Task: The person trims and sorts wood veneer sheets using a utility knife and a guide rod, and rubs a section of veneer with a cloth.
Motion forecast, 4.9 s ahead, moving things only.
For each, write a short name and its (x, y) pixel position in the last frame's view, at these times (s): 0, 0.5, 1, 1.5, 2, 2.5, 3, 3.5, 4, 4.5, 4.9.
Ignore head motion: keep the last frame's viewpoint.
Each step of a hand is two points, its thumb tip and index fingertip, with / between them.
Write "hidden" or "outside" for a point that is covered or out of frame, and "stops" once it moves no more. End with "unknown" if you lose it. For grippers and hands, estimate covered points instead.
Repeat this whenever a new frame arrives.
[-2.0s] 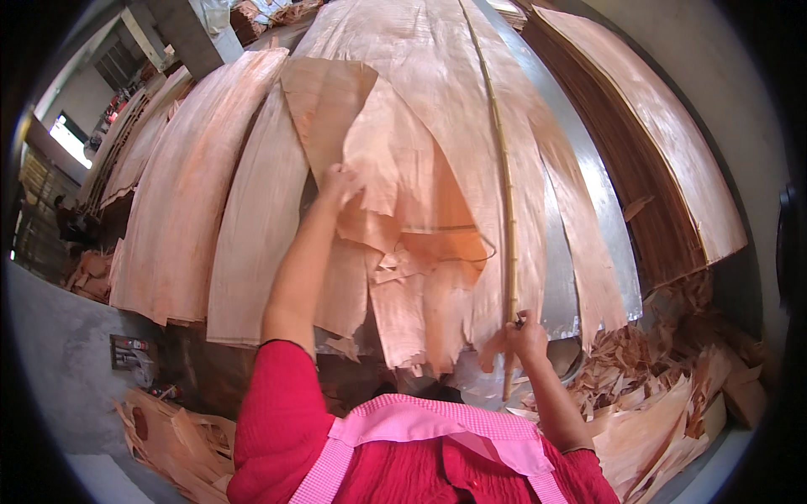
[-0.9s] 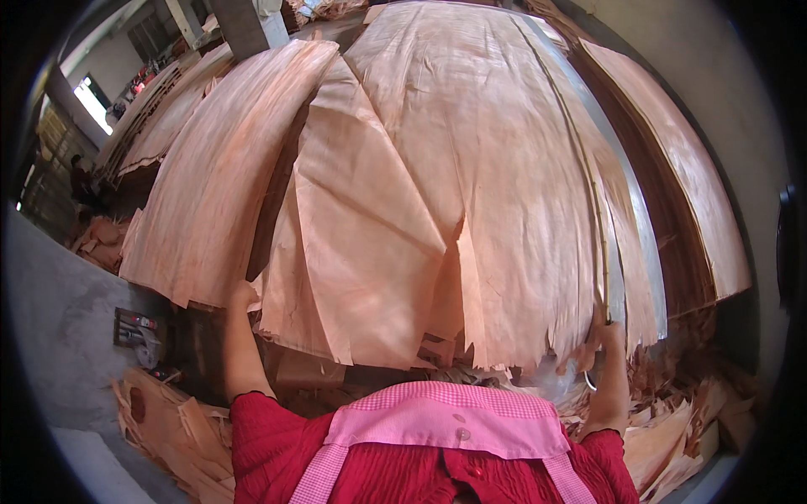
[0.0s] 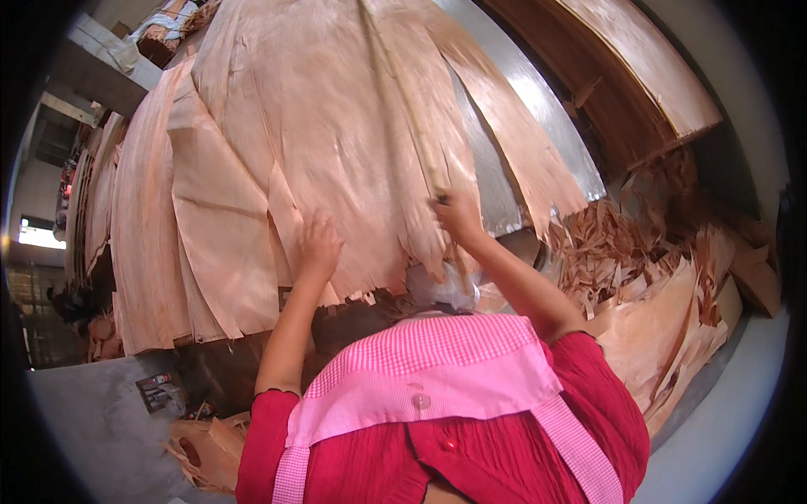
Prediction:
long bamboo guide rod: (401, 78) (352, 127) (315, 153) (305, 144) (309, 67) (301, 54) (308, 47) (318, 53) (325, 33) (308, 52) (313, 99)
dark utility knife: (441, 200) (511, 190) (495, 211) (434, 201) (413, 173) (429, 179) (423, 161) (437, 186) (427, 174) (422, 173) (401, 175)
large creased wood veneer sheet: (334, 132) (326, 155) (332, 178) (322, 169) (299, 105) (283, 101) (288, 102) (289, 96) (285, 93) (274, 136) (310, 144)
left hand: (345, 242)/(335, 214) (369, 228)/(358, 197) (330, 222)/(325, 194) (327, 222)/(315, 204) (356, 214)/(344, 200) (373, 224)/(361, 207) (373, 203)/(360, 187) (377, 224)/(365, 205) (370, 203)/(363, 189) (365, 187)/(359, 180) (371, 226)/(360, 206)
right hand: (427, 204)/(434, 206) (508, 198)/(519, 175) (503, 216)/(500, 202) (444, 197)/(432, 178) (426, 171)/(416, 154) (443, 177)/(434, 158) (430, 164)/(431, 143) (444, 183)/(443, 163) (430, 179)/(439, 156) (426, 181)/(433, 162) (429, 178)/(434, 156)

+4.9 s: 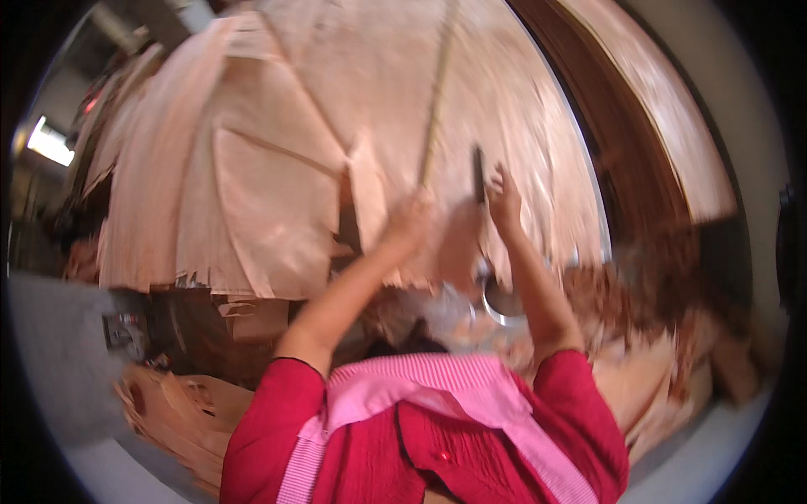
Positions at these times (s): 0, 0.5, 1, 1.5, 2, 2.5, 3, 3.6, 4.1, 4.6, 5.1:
long bamboo guide rod: (441, 76) (445, 94) (449, 62) stops
gray-brown wadded cloth: hidden hidden hidden hidden (515, 291) (533, 293) (554, 295) (552, 353) (412, 343) (275, 283) (231, 166)
large creased wood veneer sheet: (385, 113) (385, 113) (385, 113) (385, 113) (385, 113) (385, 113) (359, 91) (349, 108) (348, 109) (341, 105) (310, 107)
left hand: (433, 212)/(427, 190) (431, 198)/(431, 181) (357, 271)/(362, 259) (353, 301)/(360, 292) (362, 308)/(369, 301) (360, 306)/(366, 300) (231, 237)/(226, 229) (220, 193)/(212, 193) (220, 198)/(218, 195) (227, 201)/(222, 191) (202, 233)/(208, 225)
right hand: (498, 185)/(508, 168) (505, 302)/(523, 269) (507, 293)/(509, 268) (505, 282)/(514, 263) (529, 271)/(532, 262) (548, 284)/(553, 268) (562, 294)/(563, 290) (559, 372)/(565, 350) (418, 376)/(434, 337) (268, 291)/(284, 269) (229, 174)/(232, 154)

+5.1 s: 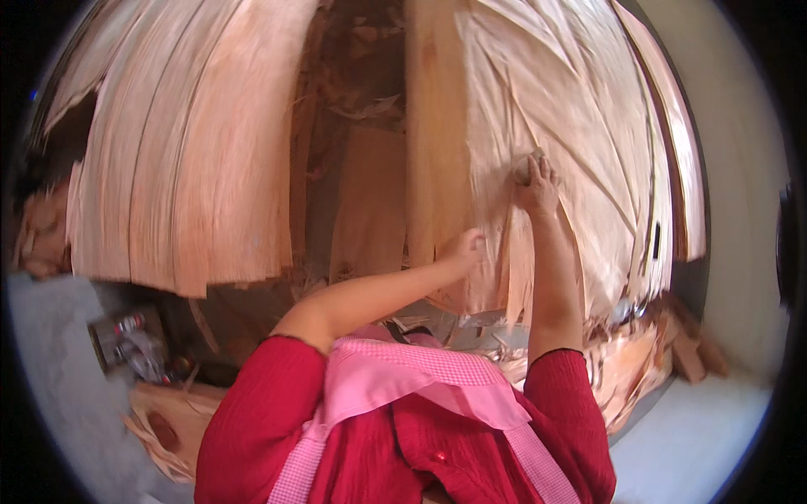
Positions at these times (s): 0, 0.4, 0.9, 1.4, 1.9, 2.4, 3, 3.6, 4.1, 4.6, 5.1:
gray-brown wadded cloth: (528, 170) (535, 170) (529, 132) (536, 180) (578, 228) (532, 245) (602, 184) (648, 150) (587, 184) (546, 227) (500, 186)
large creased wood veneer sheet: (561, 126) (557, 95) (557, 95) (557, 95) (557, 95) (545, 106) (559, 83) (567, 97) (571, 80) (544, 82) (499, 124)
left hand: (481, 247)/(479, 234) (315, 218)/(318, 213) (339, 93)/(342, 92) (496, 95)/(520, 99) (498, 130)/(526, 133) (511, 124)/(524, 134) (524, 104)/(537, 119) (575, 130)/(589, 141) (531, 119)/(532, 127) (520, 168)/(519, 171) (479, 68)/(502, 75)
right hand: (521, 176)/(532, 155) (540, 178)/(549, 155) (525, 142)/(537, 128) (533, 176)/(549, 184) (572, 236)/(588, 229) (541, 253)/(537, 254) (616, 195)/(610, 195) (673, 169)/(663, 157) (604, 194)/(591, 197) (529, 214)/(548, 222) (491, 198)/(507, 182)

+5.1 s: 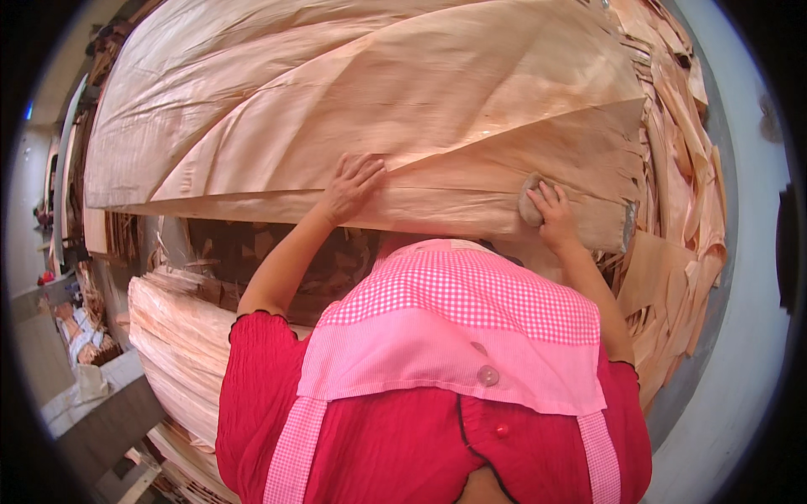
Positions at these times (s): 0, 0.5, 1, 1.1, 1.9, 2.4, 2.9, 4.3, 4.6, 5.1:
gray-brown wadded cloth: (533, 200) (405, 170) (465, 126) (474, 136) (250, 109) (197, 126) (165, 129) (138, 74) (144, 74) (167, 98)
left hand: (381, 195)/(388, 167) (396, 208)/(387, 168) (349, 148)/(330, 118) (314, 132)/(292, 112) (221, 166)/(209, 147) (223, 181)/(213, 163) (157, 150)/(150, 138) (135, 114)/(133, 107) (136, 112)/(134, 106) (144, 116)/(141, 108)
right hand: (544, 214)/(530, 191) (424, 184)/(404, 175) (476, 140)/(457, 118) (486, 147)/(468, 129) (255, 115)/(244, 111) (203, 126)/(193, 126) (170, 130)/(163, 127) (140, 70)/(138, 74) (146, 73)/(144, 74) (169, 104)/(164, 98)

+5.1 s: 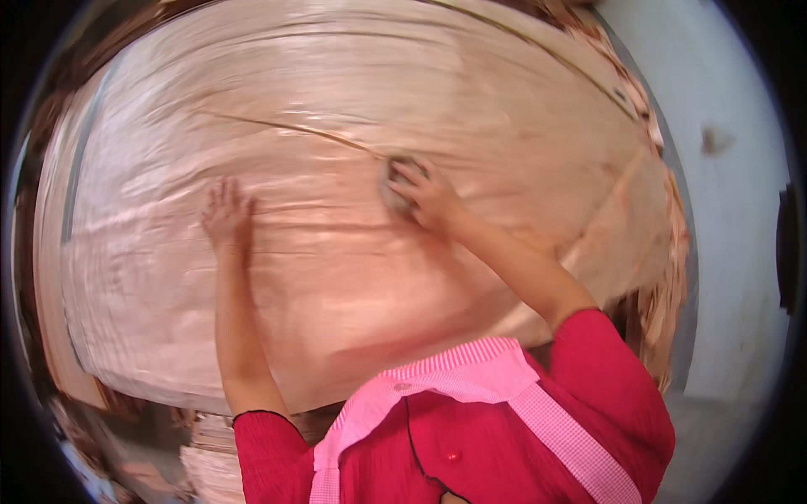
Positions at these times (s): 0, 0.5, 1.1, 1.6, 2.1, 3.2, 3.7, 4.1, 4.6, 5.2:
gray-brown wadded cloth: (401, 185) (530, 247) (601, 229) (618, 199) (561, 155) (450, 119) (387, 125) (505, 152) (444, 110) (429, 106)
left hand: (252, 200)/(233, 181) (425, 291)/(419, 259) (545, 303)/(547, 273) (590, 250)/(586, 221) (562, 198)/(554, 181) (418, 153)/(401, 142) (418, 157)/(412, 154) (412, 146)/(402, 144) (398, 141)/(369, 136) (373, 153)/(349, 151)
right hand: (410, 199)/(391, 182) (532, 260)/(524, 252) (602, 237)/(598, 226) (610, 200)/(611, 189) (565, 163)/(558, 152) (460, 127)/(443, 120) (396, 129)/(386, 133) (513, 163)/(504, 161) (456, 110)/(440, 106) (436, 111)/(423, 109)

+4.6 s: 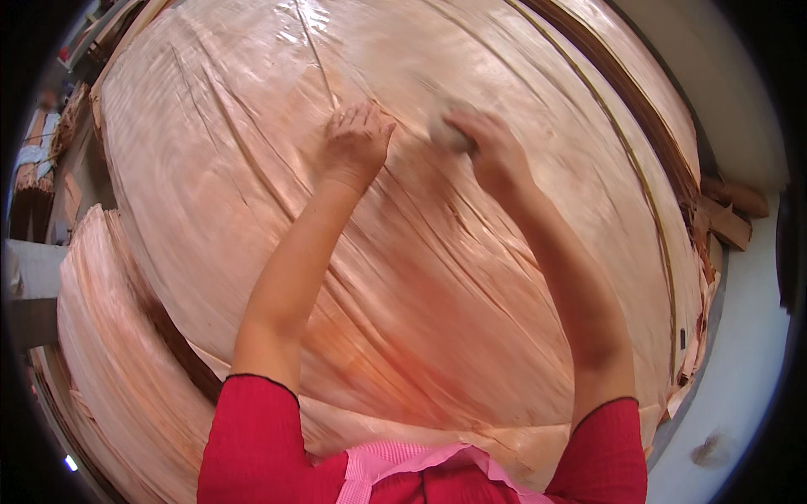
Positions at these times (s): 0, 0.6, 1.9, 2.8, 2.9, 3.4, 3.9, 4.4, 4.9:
gray-brown wadded cloth: (451, 129) (456, 126) (613, 379) (616, 354) (633, 375) (602, 337) (573, 306) (624, 362) (508, 343)
left hand: (388, 129)/(368, 103) (356, 121)/(342, 104) (562, 356)/(571, 320) (557, 373)/(566, 351) (558, 372)/(569, 351) (562, 354)/(573, 332) (557, 333)/(566, 302) (562, 350)/(563, 317) (434, 327)/(399, 294)
right hand: (467, 140)/(450, 119) (460, 138)/(447, 125) (610, 386)/(611, 374) (617, 358)/(612, 356) (631, 373)/(625, 373) (597, 345)/(595, 337) (578, 318)/(577, 302) (630, 352)/(628, 344) (514, 356)/(500, 345)

